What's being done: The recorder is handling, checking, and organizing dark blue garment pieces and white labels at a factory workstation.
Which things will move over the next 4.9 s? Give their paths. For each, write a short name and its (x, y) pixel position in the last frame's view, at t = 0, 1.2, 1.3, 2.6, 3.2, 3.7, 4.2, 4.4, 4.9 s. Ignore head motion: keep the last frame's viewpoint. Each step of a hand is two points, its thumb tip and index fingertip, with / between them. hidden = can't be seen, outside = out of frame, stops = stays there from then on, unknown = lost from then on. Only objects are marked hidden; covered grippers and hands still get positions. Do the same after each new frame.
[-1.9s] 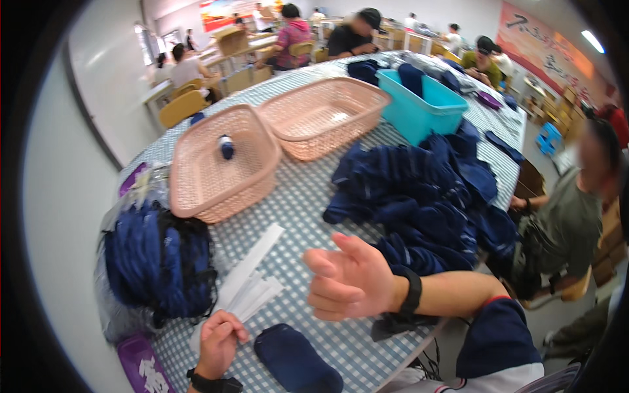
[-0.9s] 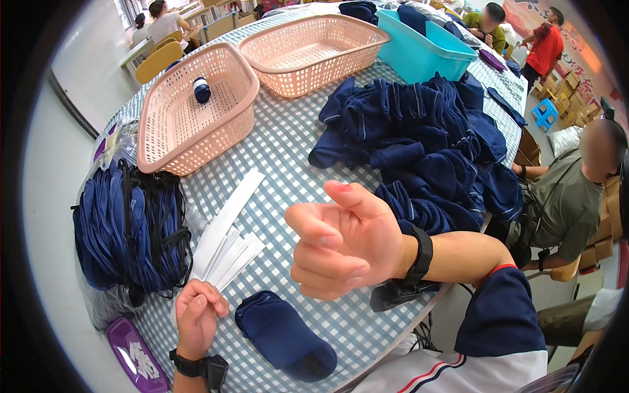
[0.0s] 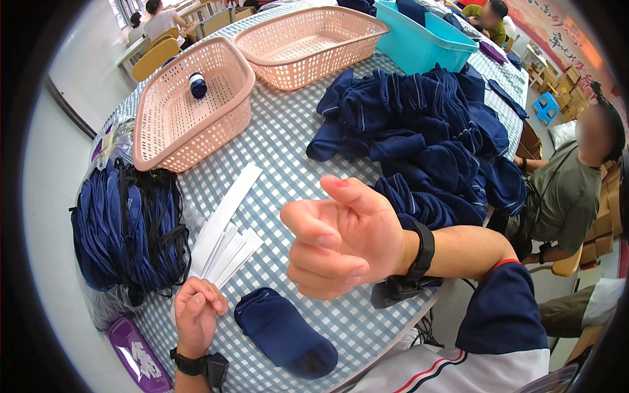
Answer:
right hand: (326, 171)/(341, 240) (283, 241)/(299, 277) (283, 241)/(299, 277) (288, 240)/(309, 272) (306, 194)/(324, 244) (302, 196)/(319, 246) (311, 184)/(321, 244) stops

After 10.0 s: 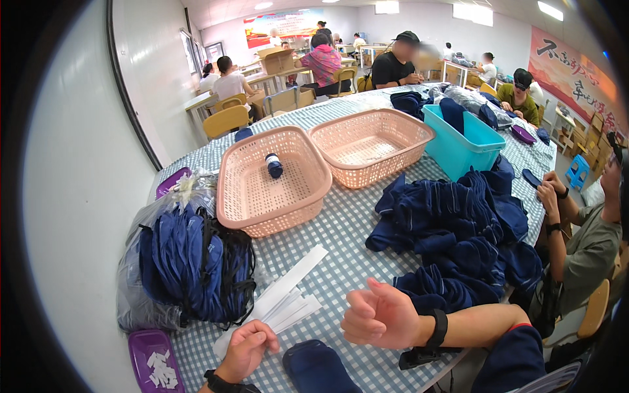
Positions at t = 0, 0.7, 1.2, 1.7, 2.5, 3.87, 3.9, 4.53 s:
left hand: (261, 333)/(270, 336) (261, 333)/(270, 337) (262, 334)/(270, 337) (263, 346)/(267, 340) (265, 347)/(268, 339) (280, 364)/(286, 360) (280, 365)/(287, 361) (279, 360)/(286, 357)
right hand: (369, 277)/(376, 316) (369, 278)/(376, 316) (369, 278)/(375, 317) (363, 280)/(370, 317) (337, 352)/(343, 347) stops

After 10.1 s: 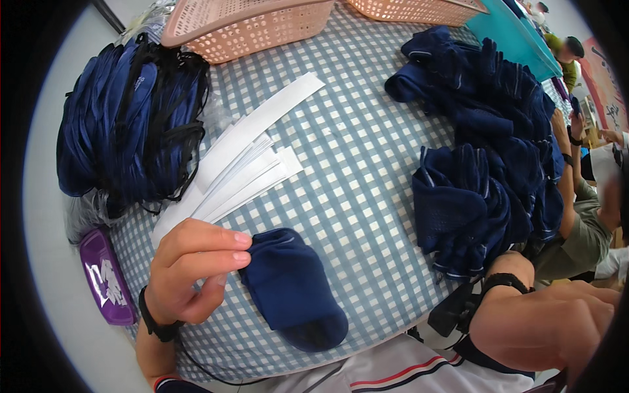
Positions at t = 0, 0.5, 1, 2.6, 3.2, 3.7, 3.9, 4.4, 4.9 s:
left hand: (217, 268)/(247, 260) (227, 266)/(253, 254) (245, 297)/(280, 296) (229, 288)/(252, 267) (231, 283)/(255, 264) (231, 288)/(260, 280) (238, 280)/(276, 275) (242, 279)/(283, 282) (256, 279)/(287, 289)

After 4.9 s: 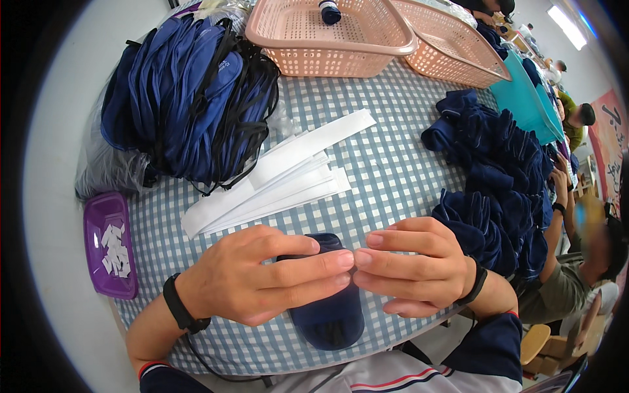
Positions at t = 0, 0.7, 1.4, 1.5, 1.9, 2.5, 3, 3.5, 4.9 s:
left hand: (296, 273)/(333, 282) (311, 289)/(327, 290) (316, 306)/(321, 313) (317, 305)/(320, 315) (316, 310)/(315, 313) (312, 310)/(309, 316) (315, 315)/(309, 317) (316, 317)/(308, 319) (305, 308)/(326, 306)
right hand: (384, 305)/(360, 275) (398, 317)/(373, 290) (391, 328)/(378, 310) (389, 328)/(379, 310) (390, 329)/(377, 307) (379, 338)/(373, 316) (364, 340)/(354, 317) (361, 339)/(354, 317) (370, 327)/(351, 293)

